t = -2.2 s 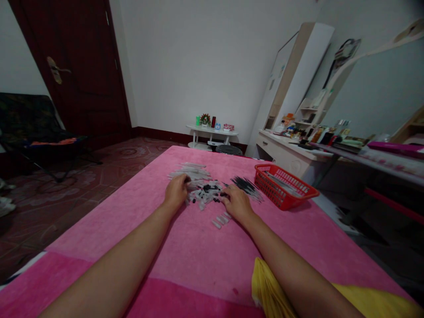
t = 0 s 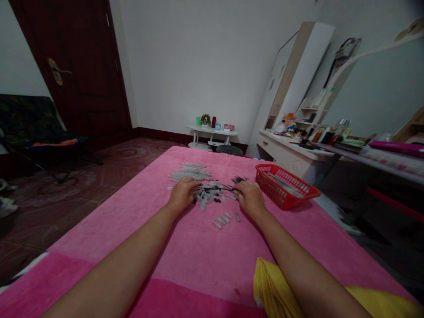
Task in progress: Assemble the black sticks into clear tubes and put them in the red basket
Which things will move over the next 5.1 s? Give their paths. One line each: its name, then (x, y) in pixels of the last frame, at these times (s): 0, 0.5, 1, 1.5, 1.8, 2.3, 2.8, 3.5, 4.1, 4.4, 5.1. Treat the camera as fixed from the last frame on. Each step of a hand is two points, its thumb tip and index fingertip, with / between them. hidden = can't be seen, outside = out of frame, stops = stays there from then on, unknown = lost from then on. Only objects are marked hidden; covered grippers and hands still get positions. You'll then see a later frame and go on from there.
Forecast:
clear pen tube: (197, 183) (198, 183) (198, 183) (187, 174) (186, 175) (193, 181) (197, 183) (202, 185) (205, 186) stops
small pen tip: hidden hidden hidden hidden hidden (219, 197) (224, 187) (222, 188) (221, 188) hidden hidden
left hand: (197, 188)/(203, 185) (195, 190)/(204, 186) (199, 189)/(205, 186) (188, 177)/(191, 172) (188, 177)/(191, 173) (196, 184)/(201, 180) (199, 187)/(205, 184) (203, 190)/(209, 187) (204, 192)/(210, 190) stops
right hand: (237, 191)/(233, 190) (239, 190)/(235, 189) (238, 190)/(233, 189) (238, 181)/(236, 179) (236, 193)/(233, 189) (218, 202)/(219, 197) (226, 192)/(221, 187) (224, 192)/(221, 189) (225, 193)/(221, 190) (224, 189)/(222, 195) (224, 189)/(225, 198)

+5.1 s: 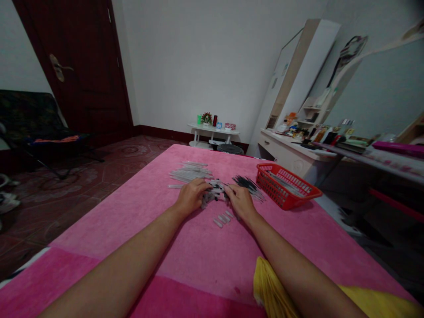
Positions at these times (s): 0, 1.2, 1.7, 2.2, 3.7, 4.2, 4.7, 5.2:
clear pen tube: (208, 185) (208, 184) (197, 181) (186, 171) (200, 183) (202, 182) (200, 182) (205, 185)
clear pen cap: (229, 213) (229, 213) (229, 213) (224, 192) (219, 188) (224, 188) (218, 186) (217, 196)
left hand: (206, 192)/(212, 190) (207, 192)/(213, 190) (201, 185)/(207, 182) (195, 172)/(188, 167) (208, 180)/(203, 179) (211, 184)/(201, 182) (207, 180)/(202, 178) (215, 186)/(207, 185)
right hand: (225, 188)/(226, 197) (225, 188)/(226, 198) (222, 203)/(227, 206) (225, 195)/(223, 194) (223, 189)/(223, 188) (224, 186)/(227, 191) (221, 189)/(221, 185) (220, 198)/(216, 198)

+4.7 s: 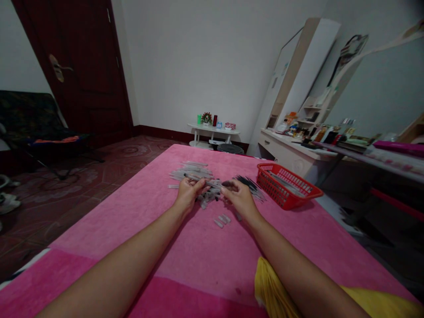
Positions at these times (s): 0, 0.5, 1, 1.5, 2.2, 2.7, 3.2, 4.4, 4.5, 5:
clear pen tube: (201, 182) (205, 185) (257, 163) (284, 180) hidden hidden hidden hidden hidden hidden
clear pen cap: (218, 186) (217, 196) (248, 152) (272, 173) hidden hidden hidden hidden hidden hidden
clear pen tube: hidden hidden hidden hidden (191, 185) (194, 182) (196, 183) (201, 183) stops
black ink stick: hidden hidden hidden hidden hidden hidden (235, 190) (225, 185) stops
left hand: (208, 180)/(203, 178) (216, 186)/(207, 185) (195, 177)/(196, 177) (188, 185)/(192, 185) (188, 186)/(191, 184) (194, 184)/(198, 182) (196, 185)/(200, 183) (201, 187)/(207, 184) (201, 186)/(207, 184) (204, 189)/(210, 187)
right hand: (221, 189)/(222, 185) (220, 198)/(216, 198) (263, 170)/(263, 167) (289, 182)/(291, 182) (243, 193)/(239, 190) (230, 200)/(220, 197) (245, 197)/(244, 195) (234, 192)/(230, 190) stops

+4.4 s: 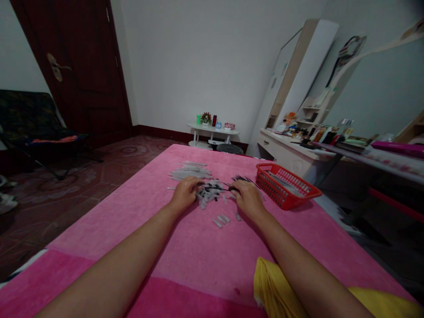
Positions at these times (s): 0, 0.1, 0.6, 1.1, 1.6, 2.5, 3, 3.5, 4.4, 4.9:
clear pen tube: (200, 183) (200, 183) (202, 184) (206, 185) (181, 171) (204, 183) (206, 184) (210, 187) stops
left hand: (200, 187)/(206, 184) (200, 186)/(206, 184) (203, 189)/(209, 187) (206, 192)/(213, 191) (184, 173)/(186, 169) (205, 188)/(211, 186) (207, 189)/(212, 187) (210, 192)/(214, 190) stops
right hand: (233, 192)/(229, 190) (234, 192)/(229, 190) (234, 191)/(229, 190) (230, 192)/(225, 192) (225, 194)/(222, 193) (225, 192)/(220, 187) (221, 193)/(219, 189) (222, 194)/(218, 190) (221, 193)/(221, 194) (222, 191)/(222, 198)

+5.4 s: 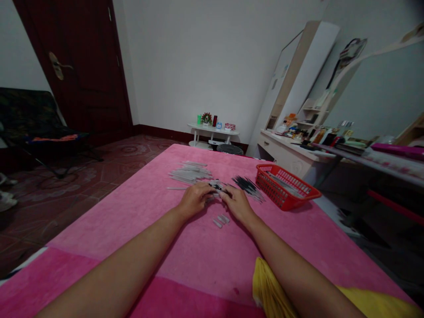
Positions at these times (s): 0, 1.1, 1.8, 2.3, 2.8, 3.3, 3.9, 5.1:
clear pen tube: (211, 189) (191, 178) (200, 182) (201, 185) (203, 185) (200, 183) (204, 184) hidden
clear pen cap: (225, 219) (220, 197) (222, 193) (222, 194) (222, 197) (218, 189) (222, 192) hidden
left hand: (211, 195)/(217, 193) (197, 173)/(194, 174) (204, 177)/(198, 178) (206, 180)/(199, 181) (209, 182)/(200, 182) (204, 178)/(197, 179) (206, 180)/(197, 180) (189, 186)/(193, 186)

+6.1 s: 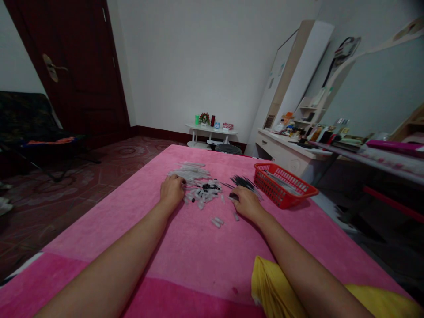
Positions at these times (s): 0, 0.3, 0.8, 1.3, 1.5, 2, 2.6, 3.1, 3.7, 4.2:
clear pen tube: hidden hidden hidden hidden (185, 184) (187, 184) (188, 182) (193, 184) (194, 184) (199, 183)
black ink stick: hidden hidden (232, 187) (233, 188) (233, 191) (228, 188) (221, 189) stops
left hand: (182, 185)/(185, 183) (184, 185)/(184, 188) (182, 183)/(183, 179) (182, 183)/(183, 182) (182, 185)/(183, 183) (183, 186)/(186, 185) (188, 186)/(190, 184) (195, 186)/(196, 186) (195, 187)/(197, 186) (197, 188)/(203, 185)
right hand: (235, 199)/(230, 196) (237, 194)/(234, 192) (244, 194)/(242, 189) (246, 194)/(245, 190) (246, 195)/(245, 193) (237, 192)/(234, 188) (228, 194)/(225, 192) (227, 195)/(224, 192) (231, 193)/(226, 191) (233, 191)/(226, 189)

